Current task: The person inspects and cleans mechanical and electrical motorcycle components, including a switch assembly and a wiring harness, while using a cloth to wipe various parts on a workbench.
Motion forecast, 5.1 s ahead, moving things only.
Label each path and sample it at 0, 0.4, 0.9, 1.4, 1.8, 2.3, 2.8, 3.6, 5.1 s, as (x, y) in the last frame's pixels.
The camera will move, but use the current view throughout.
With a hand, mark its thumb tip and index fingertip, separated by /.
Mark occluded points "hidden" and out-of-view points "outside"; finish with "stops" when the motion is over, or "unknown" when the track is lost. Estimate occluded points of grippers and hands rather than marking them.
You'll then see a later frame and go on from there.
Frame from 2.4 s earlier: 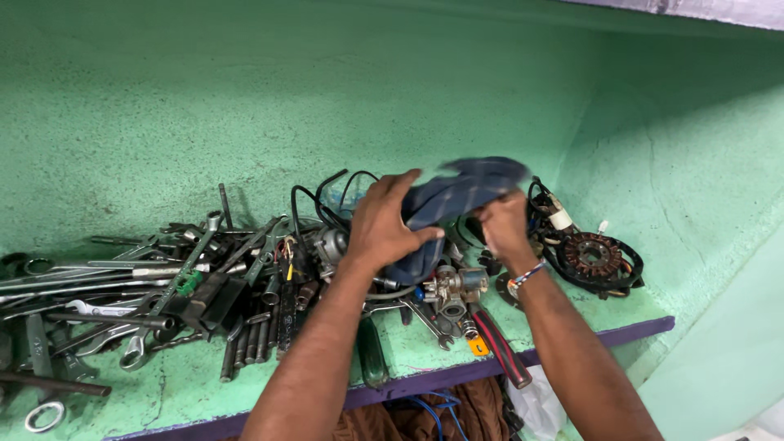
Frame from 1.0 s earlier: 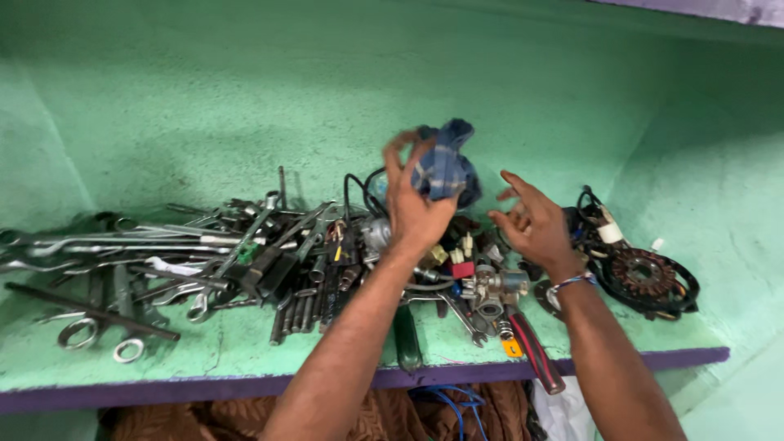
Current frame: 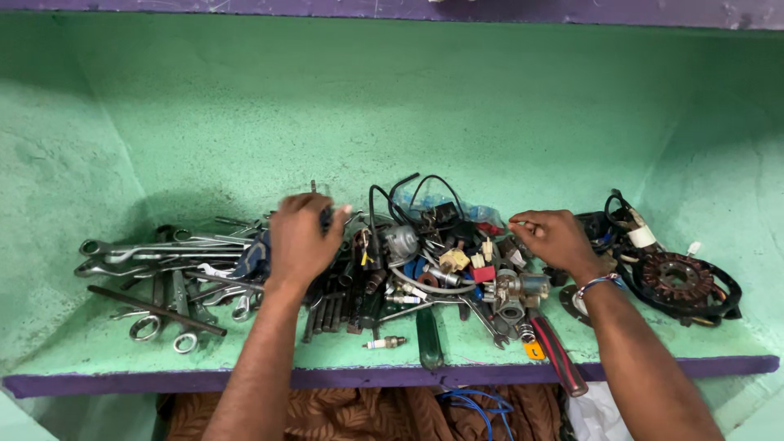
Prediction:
black ignition coil with yellow tag and cable: (369, 251) (369, 251) (369, 251) (357, 222) (412, 202) (432, 215) (414, 211) (412, 210) (397, 232)
left hand: (345, 211)/(329, 205) (368, 201)/(365, 198) (347, 206)/(371, 200) (303, 205)/(349, 177) (325, 194)/(340, 173) (352, 199)/(360, 208) (348, 202)/(351, 206) (360, 209)/(360, 207) (391, 252)/(397, 234)
right hand: (512, 229)/(512, 219) (519, 196)/(517, 193) (379, 221)/(389, 210) (352, 241)/(354, 197) (406, 207)/(403, 199) (438, 203)/(429, 185) (405, 204)/(424, 171) (399, 220)/(427, 172) (400, 206)/(411, 202)

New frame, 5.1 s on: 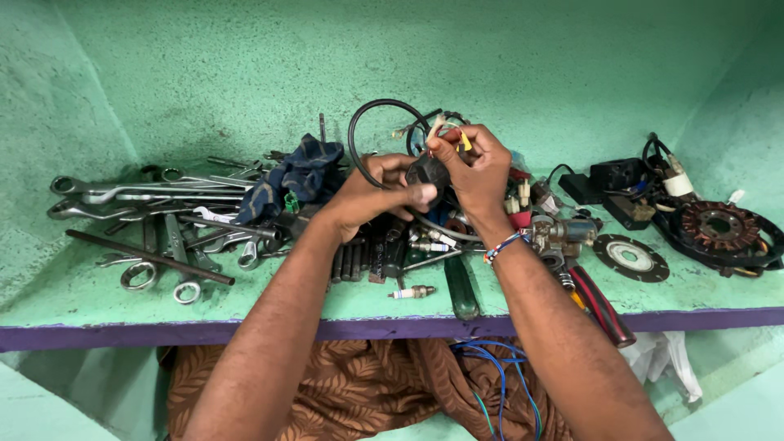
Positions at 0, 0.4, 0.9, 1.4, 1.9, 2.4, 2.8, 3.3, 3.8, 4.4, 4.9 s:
black ignition coil with yellow tag and cable: (428, 174) (411, 153) (393, 133) (420, 161) (417, 152) (419, 160) (415, 161) (409, 160) (404, 148) (406, 157) (413, 177)
left hand: (426, 195)/(427, 175) (404, 156)/(403, 151) (392, 144)/(384, 132) (409, 165)/(403, 157) (408, 161)/(404, 155) (413, 170)/(409, 164) (405, 158)/(397, 153) (361, 120)/(397, 135) (350, 116)/(392, 121) (378, 129)/(392, 144) (375, 126)/(375, 149)
right hand: (433, 142)/(445, 138) (433, 148)/(424, 135) (414, 161)/(412, 161) (477, 125)/(474, 128) (438, 152)/(443, 109) (413, 179)/(413, 163) (410, 181)/(424, 118) (407, 185)/(415, 123) (424, 162)/(437, 132) (411, 183)/(407, 153) (392, 201)/(391, 158)

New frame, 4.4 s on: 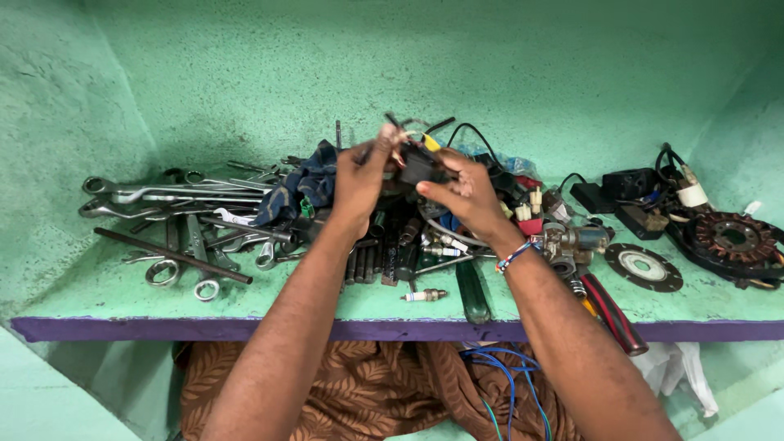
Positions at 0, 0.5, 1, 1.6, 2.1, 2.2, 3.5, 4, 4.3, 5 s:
black ignition coil with yellow tag and cable: (419, 164) (426, 183) (431, 179) (480, 197) (615, 194) (640, 191) (733, 202) (710, 204) (679, 195) (668, 191)
left hand: (392, 136)/(406, 150) (390, 134)/(389, 155) (389, 138)/(402, 153) (454, 178)/(451, 176) (590, 180)/(582, 174) (625, 177)/(615, 166) (642, 230)/(618, 230) (638, 227)/(614, 230) (640, 224)/(616, 228) (637, 215)/(615, 222)
right hand: (424, 190)/(420, 160) (405, 207)/(404, 165) (412, 192)/(418, 138) (461, 218)/(471, 154) (609, 216)/(630, 171) (639, 206)/(647, 172) (747, 189)/(741, 187) (732, 188)/(746, 200) (705, 196)/(721, 209) (698, 209)/(692, 192)

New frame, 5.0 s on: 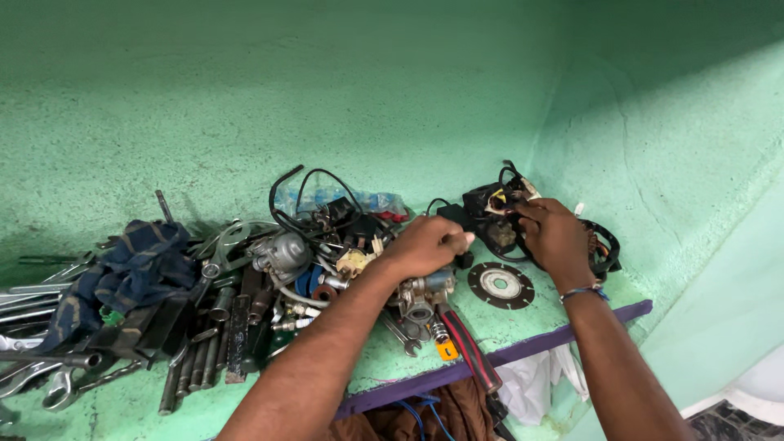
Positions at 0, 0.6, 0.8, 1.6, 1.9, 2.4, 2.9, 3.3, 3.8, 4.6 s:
black ignition coil with thin cable: (336, 213) (336, 213) (336, 213) (336, 213) (336, 213) (335, 205) (342, 183) (335, 181) (318, 187) (277, 159)
left hand: (472, 241)/(459, 249) (430, 211)/(434, 205) (356, 199)/(349, 199) (292, 197)/(296, 195) (268, 181)/(272, 178) (279, 182)/(277, 186) (311, 210)/(294, 180) (336, 224)/(318, 182) (323, 211)/(310, 180) (278, 180)/(245, 138)
right hand: (527, 221)/(520, 207) (539, 227)/(538, 218) (536, 227)/(536, 224) (382, 233)/(373, 222) (341, 220)/(324, 177) (331, 222)/(321, 191) (357, 199)/(340, 167) (347, 207)/(347, 196) (349, 204)/(331, 181) (356, 203)/(338, 204)

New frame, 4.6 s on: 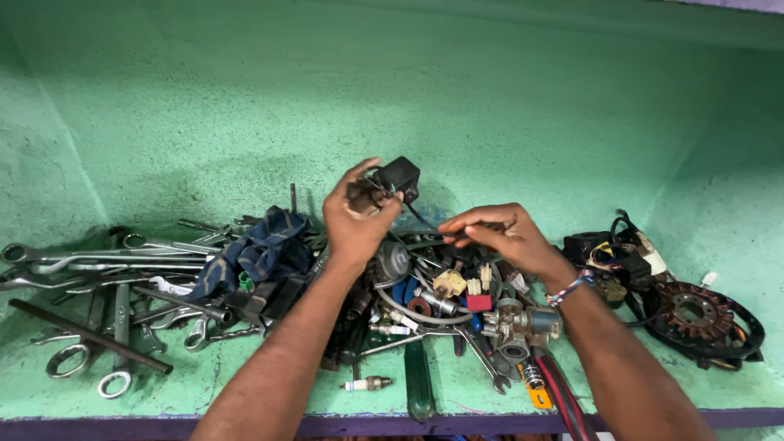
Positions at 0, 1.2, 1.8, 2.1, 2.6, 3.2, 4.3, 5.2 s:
black ignition coil with thin cable: (397, 179) (440, 237) (442, 225) (452, 221) (554, 185) (698, 253) (661, 270) (661, 270)
left hand: (399, 198)/(379, 156) (433, 257)/(430, 215) (428, 247)/(427, 193) (437, 239)/(415, 181) (456, 264)/(453, 239) (464, 275)/(456, 257) (451, 249)/(443, 244) (361, 212)/(363, 205)
right hand: (466, 230)/(449, 228) (454, 228)/(446, 206) (447, 259)/(443, 206) (457, 248)/(450, 205) (556, 199)/(561, 171) (689, 253)/(725, 243) (779, 268)/(755, 257) (401, 197)/(412, 194)

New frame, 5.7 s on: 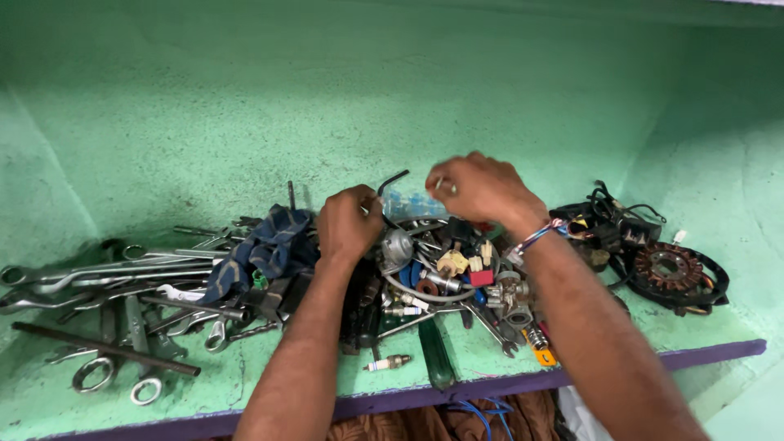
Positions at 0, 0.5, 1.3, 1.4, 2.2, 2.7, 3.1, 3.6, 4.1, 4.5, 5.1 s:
black cylindrical ignition coil with thick bent cable: (459, 232) (454, 230) (484, 192) (483, 196) (511, 170) (497, 172) (498, 171) (520, 160) (488, 187) (501, 188) (634, 166)
left hand: (378, 202)/(374, 197) (399, 200)/(390, 203) (431, 212)/(419, 169) (434, 208)/(429, 192) (425, 193)/(434, 200) (430, 197)/(440, 199) (429, 193)/(437, 204) (439, 167)/(440, 162) (482, 141)/(482, 129) (499, 151)/(490, 133) (542, 215)/(517, 183)
right hand: (436, 194)/(432, 190) (461, 253)/(436, 219) (490, 207)/(484, 178) (490, 210)/(480, 184) (512, 186)/(521, 153) (492, 188)/(496, 166) (488, 194)/(497, 156) (507, 182)/(526, 144) (492, 211)/(501, 167) (500, 208)/(514, 166) (628, 165)/(629, 173)

